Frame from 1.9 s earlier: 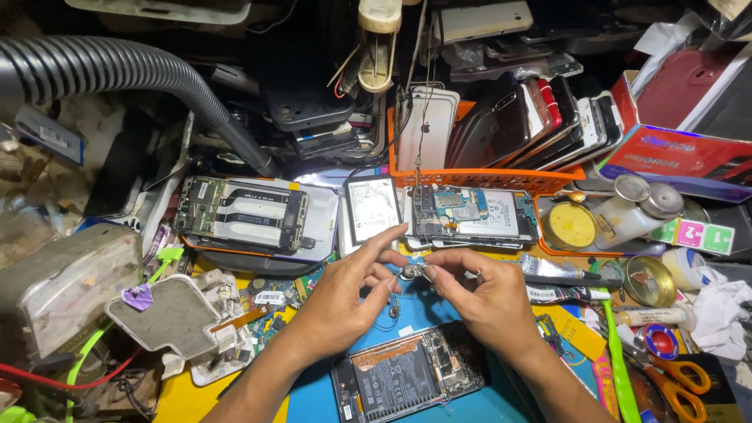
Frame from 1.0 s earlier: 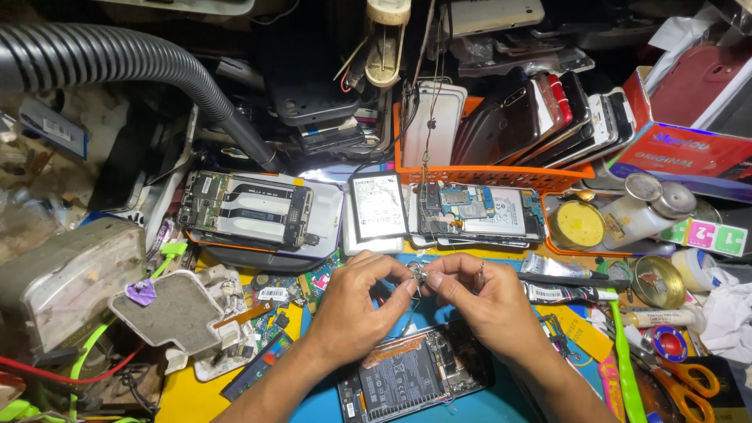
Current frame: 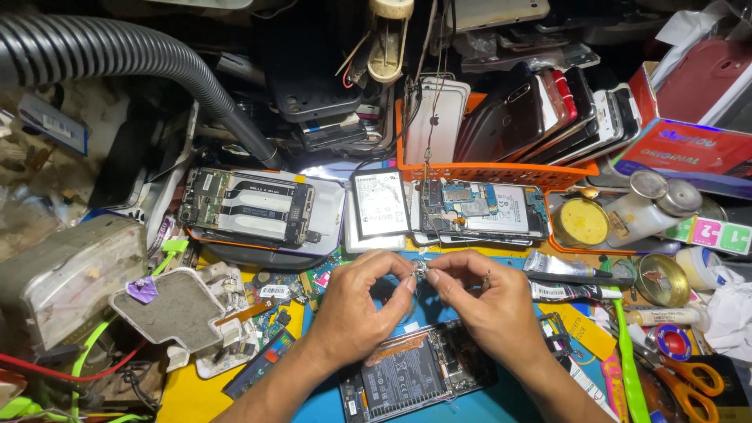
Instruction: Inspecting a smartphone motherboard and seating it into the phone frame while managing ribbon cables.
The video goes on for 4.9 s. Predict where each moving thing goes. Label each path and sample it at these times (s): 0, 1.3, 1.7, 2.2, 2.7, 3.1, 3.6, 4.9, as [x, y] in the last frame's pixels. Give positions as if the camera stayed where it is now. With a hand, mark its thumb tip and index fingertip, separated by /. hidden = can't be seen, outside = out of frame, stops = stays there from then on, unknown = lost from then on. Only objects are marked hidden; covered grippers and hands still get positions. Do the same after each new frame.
opened smartphone with exposed battery and motherboard: [417, 372] [417, 372] [424, 366] [427, 386] [411, 267] [401, 284] stops
thin precision screwdriver: [485, 286] hidden hidden [502, 287] [491, 328] [487, 324] [483, 324] [477, 326]
left hand: [411, 280]/[407, 286] [391, 277]/[376, 287] [454, 397]/[424, 334] [445, 397]/[425, 353] [407, 243]/[413, 214] [409, 264]/[392, 211] [410, 269]/[384, 196] [410, 272]/[395, 200]
right hand: [432, 277]/[428, 268] [471, 301]/[475, 301] [467, 314]/[467, 311] [497, 295]/[480, 277] [485, 334]/[480, 321] [486, 331]/[478, 317] [485, 334]/[466, 314] [475, 337]/[451, 306]

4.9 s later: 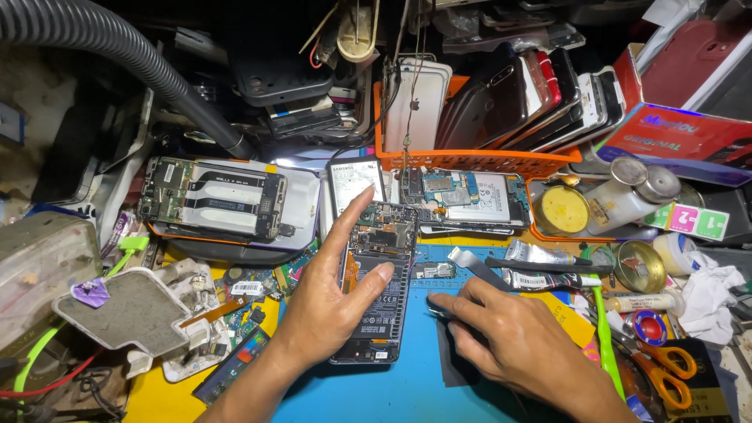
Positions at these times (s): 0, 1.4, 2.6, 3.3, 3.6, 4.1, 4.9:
opened smartphone with exposed battery and motherboard: [374, 284] [378, 289] [399, 312] [395, 305] [396, 303] [398, 315] [399, 320]
thin precision screwdriver: [458, 318] [469, 308] [464, 311] [459, 310] [460, 307] [486, 304] [457, 286]
left hand: [386, 267]/[370, 191] [397, 274]/[409, 262] [409, 287]/[415, 302] [412, 287]/[410, 298] [414, 287]/[413, 294] [406, 298]/[399, 214] [407, 300]/[420, 259]
right hand: [456, 330]/[432, 299] [461, 316]/[455, 304] [449, 320]/[444, 305] [447, 321]/[445, 305] [445, 318]/[443, 302] [466, 307]/[465, 288] [439, 295]/[437, 280]

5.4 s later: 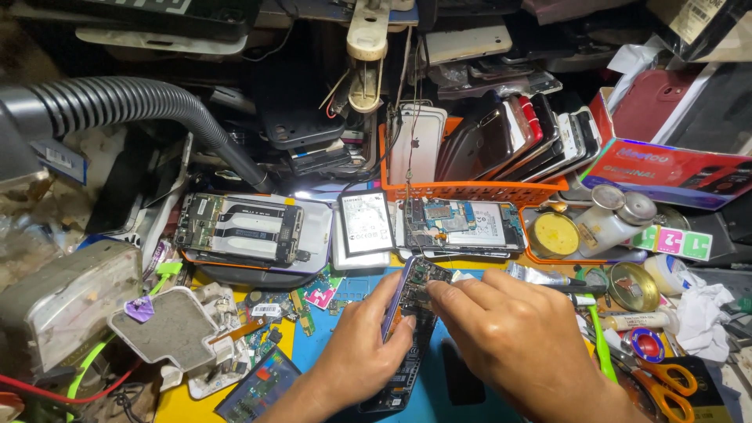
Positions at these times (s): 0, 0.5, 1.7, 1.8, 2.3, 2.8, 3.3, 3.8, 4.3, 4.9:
opened smartphone with exposed battery and motherboard: [403, 335] [401, 337] [399, 338] [400, 338] [400, 338] [399, 338] [401, 337] [396, 333] [374, 320] [385, 331]
thin precision screwdriver: hidden hidden hidden hidden hidden hidden [448, 301] [482, 309] [473, 341] [468, 324]
left hand: [413, 318]/[421, 281] [411, 310]/[423, 280] [410, 311]/[420, 280] [409, 310]/[419, 280] [410, 310]/[418, 283] [410, 311]/[416, 283] [408, 309]/[421, 283] [409, 300]/[408, 279] [385, 279]/[369, 249] [405, 301]/[415, 306]
right hand: [446, 307]/[435, 296] [444, 307]/[445, 294] [437, 302]/[450, 303] [443, 308]/[446, 299] [436, 303]/[452, 306] [429, 302]/[443, 300] [428, 308]/[436, 297] [463, 316]/[465, 297] [470, 347]/[467, 337] [456, 333]/[453, 320]

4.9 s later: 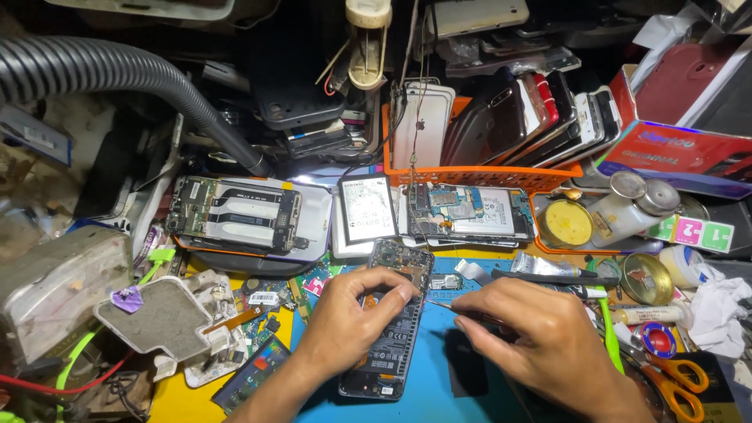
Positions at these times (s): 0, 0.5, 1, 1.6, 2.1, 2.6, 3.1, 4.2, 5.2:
opened smartphone with exposed battery and motherboard: [385, 321] [393, 330] [394, 331] [393, 325] [395, 325] [400, 331] [403, 334] stops
thin precision screwdriver: [472, 315] [463, 314] [463, 310] [462, 310] [480, 306] [476, 302] [474, 295] [486, 301] [481, 300]
left hand: [406, 290]/[417, 295] [418, 294]/[416, 305] [412, 289]/[421, 300] [414, 289]/[425, 287] [401, 301]/[388, 216] [413, 303]/[416, 251] [417, 307]/[424, 251] stops
right hand: [460, 325]/[456, 311] [449, 323]/[446, 308] [450, 320]/[447, 304] [451, 321]/[447, 303] [464, 305]/[464, 294] [463, 307]/[462, 292] [466, 301]/[491, 306] [470, 305]/[476, 294] [464, 307]/[471, 299]

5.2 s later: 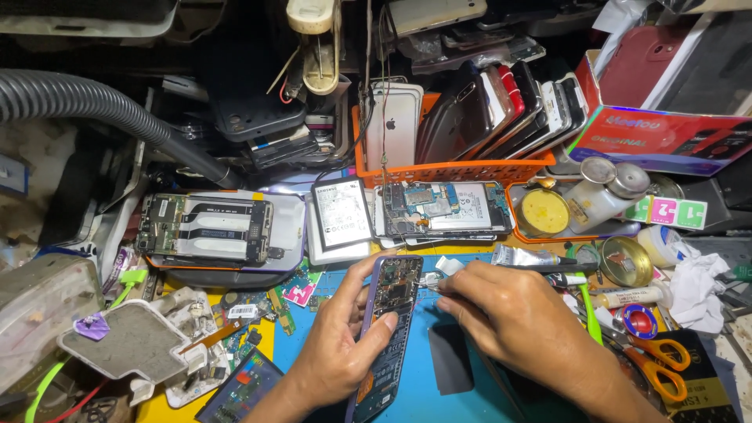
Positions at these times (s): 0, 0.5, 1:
opened smartphone with exposed battery and motherboard: [384, 340] [375, 326] [372, 325]
thin precision screwdriver: [458, 297] [470, 297] [444, 358]
left hand: [394, 316]/[400, 255] [372, 288]/[386, 243] [339, 264]/[403, 264]
right hand: [441, 306]/[448, 297] [453, 305]/[459, 292] [425, 355]/[431, 342]

